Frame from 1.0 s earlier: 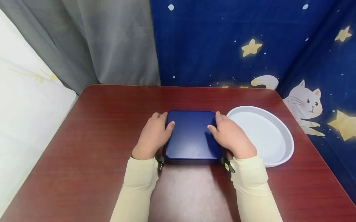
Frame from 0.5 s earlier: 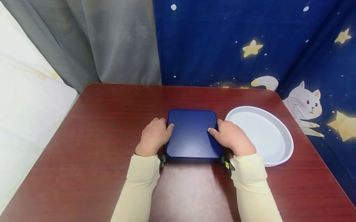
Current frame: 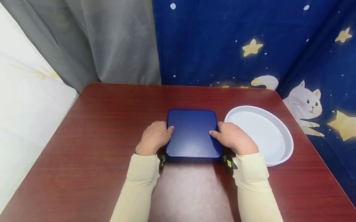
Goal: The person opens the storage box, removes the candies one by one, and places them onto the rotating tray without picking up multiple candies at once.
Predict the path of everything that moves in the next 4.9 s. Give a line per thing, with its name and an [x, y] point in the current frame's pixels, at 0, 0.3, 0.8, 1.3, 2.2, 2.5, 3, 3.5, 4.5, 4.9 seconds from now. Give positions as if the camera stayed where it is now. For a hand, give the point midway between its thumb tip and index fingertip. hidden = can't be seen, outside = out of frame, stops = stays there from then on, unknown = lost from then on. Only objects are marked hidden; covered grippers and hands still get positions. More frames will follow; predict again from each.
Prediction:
dark blue square box lid: [193, 133] [193, 134] [193, 133] [193, 133] [195, 129] [196, 128] [198, 122] [197, 117] [196, 107] [197, 106]
left hand: [166, 128] [167, 131] [166, 131] [167, 130] [166, 124] [166, 120] [167, 115] [166, 110] [160, 103] [158, 105]
right hand: [211, 131] [212, 132] [212, 133] [213, 133] [215, 128] [216, 126] [219, 118] [221, 115] [220, 111] [223, 113]

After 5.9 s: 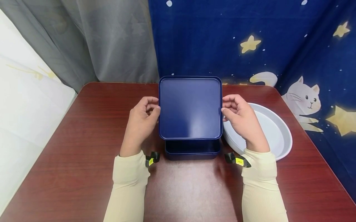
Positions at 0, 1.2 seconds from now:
dark blue square box lid: [191, 108] [179, 103]
left hand: [156, 104] [146, 95]
right hand: [220, 104] [206, 99]

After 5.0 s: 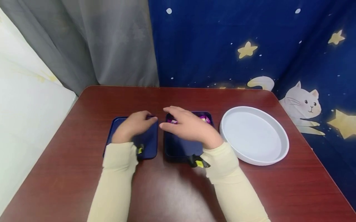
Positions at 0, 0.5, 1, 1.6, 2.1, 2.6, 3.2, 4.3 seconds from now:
dark blue square storage box: [189, 142] [198, 144] [196, 147] [193, 145] [189, 142] [188, 142] [188, 142] hidden
left hand: [150, 117] [168, 129] [169, 124] [169, 121] stops
right hand: [159, 118] [196, 120] [199, 122] [192, 130] [190, 131] stops

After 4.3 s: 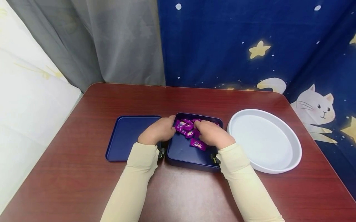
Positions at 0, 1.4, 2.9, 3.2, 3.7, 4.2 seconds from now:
purple wrapped candy: [196, 129] [224, 123] [244, 129] [244, 131] [247, 131] [247, 131]
right hand: [195, 133] [225, 122] [244, 130] [243, 127] [244, 123] [238, 119]

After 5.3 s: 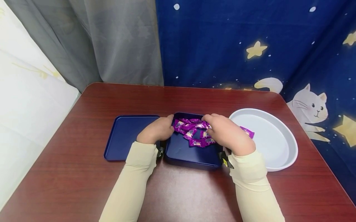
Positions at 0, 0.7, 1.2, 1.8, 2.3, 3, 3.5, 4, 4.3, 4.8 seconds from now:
purple wrapped candy: [196, 143] [196, 143] [192, 143] [193, 142] [193, 141] [193, 134] [195, 132] [199, 128] [204, 130] [212, 126]
right hand: [201, 125] [193, 135] [189, 142] [191, 144] [192, 143] [189, 138] [191, 135] [194, 131] [199, 132] [207, 129]

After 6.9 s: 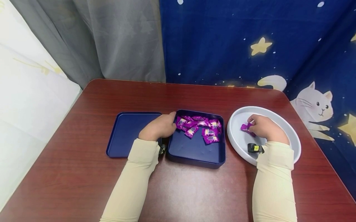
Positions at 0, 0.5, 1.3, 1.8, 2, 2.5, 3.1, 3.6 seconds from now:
purple wrapped candy: [250, 124] [253, 124] hidden hidden hidden hidden hidden [257, 130]
right hand: [246, 127] [248, 128] [245, 119] [240, 116] [238, 114] [233, 113] [217, 116] [206, 121]

